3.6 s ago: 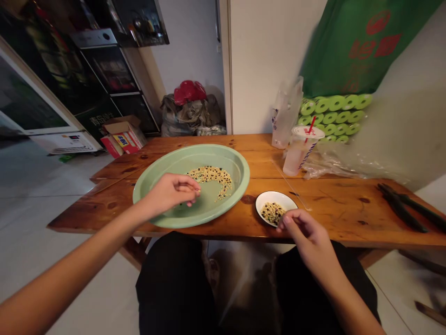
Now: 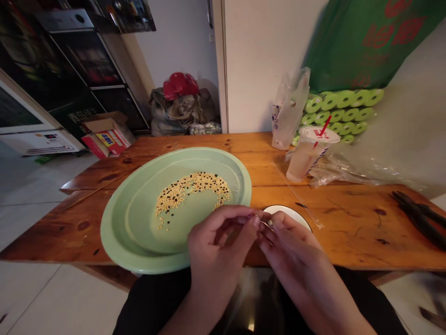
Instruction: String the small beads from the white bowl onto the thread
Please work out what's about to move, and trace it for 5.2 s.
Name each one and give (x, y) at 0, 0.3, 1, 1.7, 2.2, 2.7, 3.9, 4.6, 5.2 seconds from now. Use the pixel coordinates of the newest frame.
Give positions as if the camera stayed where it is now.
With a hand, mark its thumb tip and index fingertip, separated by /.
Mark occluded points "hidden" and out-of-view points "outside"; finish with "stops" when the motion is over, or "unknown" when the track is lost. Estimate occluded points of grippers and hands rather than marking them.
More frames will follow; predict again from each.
thin clear beading thread: (267, 224) (262, 222) (267, 225) (291, 208) (272, 213) (276, 218) (278, 222) (277, 219) (289, 211)
left hand: (257, 220)/(260, 216) (256, 216)/(256, 213) (257, 214)/(254, 211) (276, 208)/(277, 206) (262, 209)/(260, 205) (266, 218)/(268, 214) (267, 225)/(281, 227) (267, 223)/(279, 221) (277, 219)/(288, 219)
right hand: (272, 218)/(278, 231) (270, 218)/(276, 231) (270, 215)/(268, 222) (292, 202)/(294, 194) (282, 215)/(282, 233) (287, 221)/(286, 239) (283, 226)/(291, 245) (280, 220)/(283, 236) (300, 201)/(294, 199)

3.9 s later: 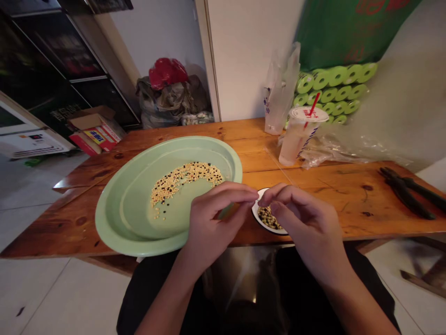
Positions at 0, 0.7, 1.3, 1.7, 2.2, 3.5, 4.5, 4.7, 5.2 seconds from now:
thin clear beading thread: (263, 199) (262, 197) (276, 190) (277, 192) (264, 197) (265, 194) stops
left hand: (253, 203)/(265, 203) (254, 202)/(262, 197) (264, 198)/(274, 196) (269, 201)/(279, 199) (256, 194)/(262, 188) (253, 199)/(269, 182) (184, 156)/(188, 151) (189, 178)/(188, 175) unknown
right hand: (268, 203)/(275, 219) (265, 198)/(267, 212) (286, 179)/(281, 179) (280, 187)/(275, 187) (271, 199)/(273, 215) (270, 191)/(269, 199) (267, 191)/(266, 202) stops

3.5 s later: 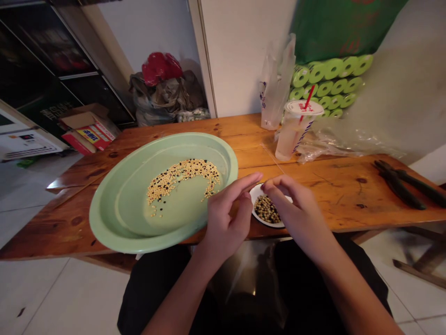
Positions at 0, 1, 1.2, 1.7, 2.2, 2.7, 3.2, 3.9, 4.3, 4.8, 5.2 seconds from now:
thin clear beading thread: (259, 188) (262, 186) (259, 187) (260, 186) (257, 188) (254, 189) (258, 196) (251, 209) (253, 210) (252, 204) (267, 182)
small yellow bead: hidden hidden hidden hidden hidden hidden (244, 186) (241, 200) (244, 203) (250, 205) hidden
left hand: (248, 194)/(263, 176) (177, 153)/(182, 148) (185, 175)/(184, 172) unknown
right hand: (265, 185)/(264, 194) (261, 186)/(261, 197) (260, 186)/(259, 196) (261, 186)/(260, 196) (257, 187)/(256, 197) (255, 188)/(251, 191) (264, 200)/(270, 210) (256, 212)/(264, 224) (257, 213)/(263, 221) (252, 204)/(257, 217) (273, 182)/(277, 175)

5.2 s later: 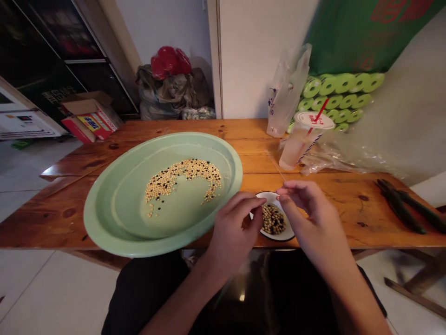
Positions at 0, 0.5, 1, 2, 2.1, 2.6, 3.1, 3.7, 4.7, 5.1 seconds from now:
thin clear beading thread: (273, 194) (275, 201) (273, 204) (264, 212) (264, 213) (265, 213) (264, 209) (266, 208) (271, 203) (270, 197)
left hand: (260, 207)/(269, 203) (261, 216)/(270, 214) (260, 217)/(276, 212) (255, 210)/(247, 189) (256, 211)/(247, 191) (257, 213)/(251, 195) (261, 216)/(271, 197) (263, 215)/(276, 198) (258, 233)/(277, 206) (189, 178)/(192, 175)
right hand: (280, 195)/(283, 187) (282, 197)/(283, 181) (283, 206)/(273, 202) (271, 217)/(269, 236) (271, 216)/(270, 237) (270, 215)/(273, 239) (270, 207)/(272, 225) (271, 205)/(275, 224) (273, 203)/(270, 216) (269, 196)/(267, 204)

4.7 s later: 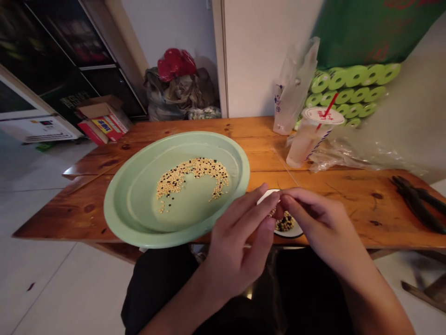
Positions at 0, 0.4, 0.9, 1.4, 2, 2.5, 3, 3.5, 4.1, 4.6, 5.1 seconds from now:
thin clear beading thread: (279, 199) (277, 194) (279, 192) (279, 191) (279, 192) (278, 196) (286, 212) (274, 217) (267, 216) (269, 213) (281, 206)
small yellow bead: hidden hidden hidden hidden hidden hidden (276, 206) (263, 210) (262, 210) hidden hidden
left hand: (266, 227)/(285, 201) (197, 176)/(200, 173) (202, 176)/(202, 170) (202, 177)/(202, 173) (196, 177)/(196, 174) (213, 169)/(212, 170) (286, 207)/(281, 196) (271, 211)/(271, 202) (264, 212)/(264, 201) (268, 209)/(263, 207) (276, 218)/(278, 218)
right hand: (281, 199)/(278, 212) (277, 192)/(275, 200) (279, 192)/(276, 200) (279, 191)/(277, 198) (278, 192)/(276, 199) (276, 197)/(275, 204) (296, 211)/(305, 230) (284, 217)/(288, 235) (270, 215)/(267, 226) (272, 210)/(273, 223) (287, 199)/(282, 201)

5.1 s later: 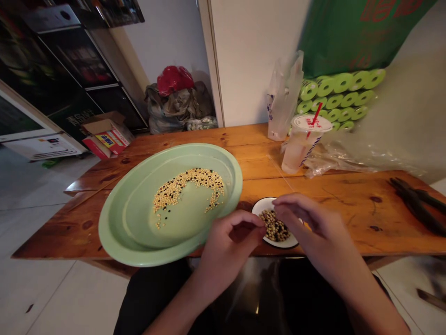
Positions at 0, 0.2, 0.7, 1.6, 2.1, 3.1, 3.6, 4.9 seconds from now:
thin clear beading thread: (271, 217) (280, 216) (270, 224) (261, 223) (259, 222) (254, 223) (253, 224) (257, 221)
left hand: (267, 229)/(268, 230) (272, 235)/(279, 238) (272, 228)/(269, 227) (252, 225)/(245, 210) (250, 229)/(252, 213) (242, 230)/(241, 207) (243, 232)/(244, 207) (246, 222)/(253, 222)
right hand: (277, 209)/(273, 211) (291, 201)/(287, 203) (270, 220)/(264, 234) (269, 225)/(266, 233) (262, 223)/(260, 232) (258, 223)/(261, 230) (257, 224)/(258, 233) (257, 221)/(262, 227)

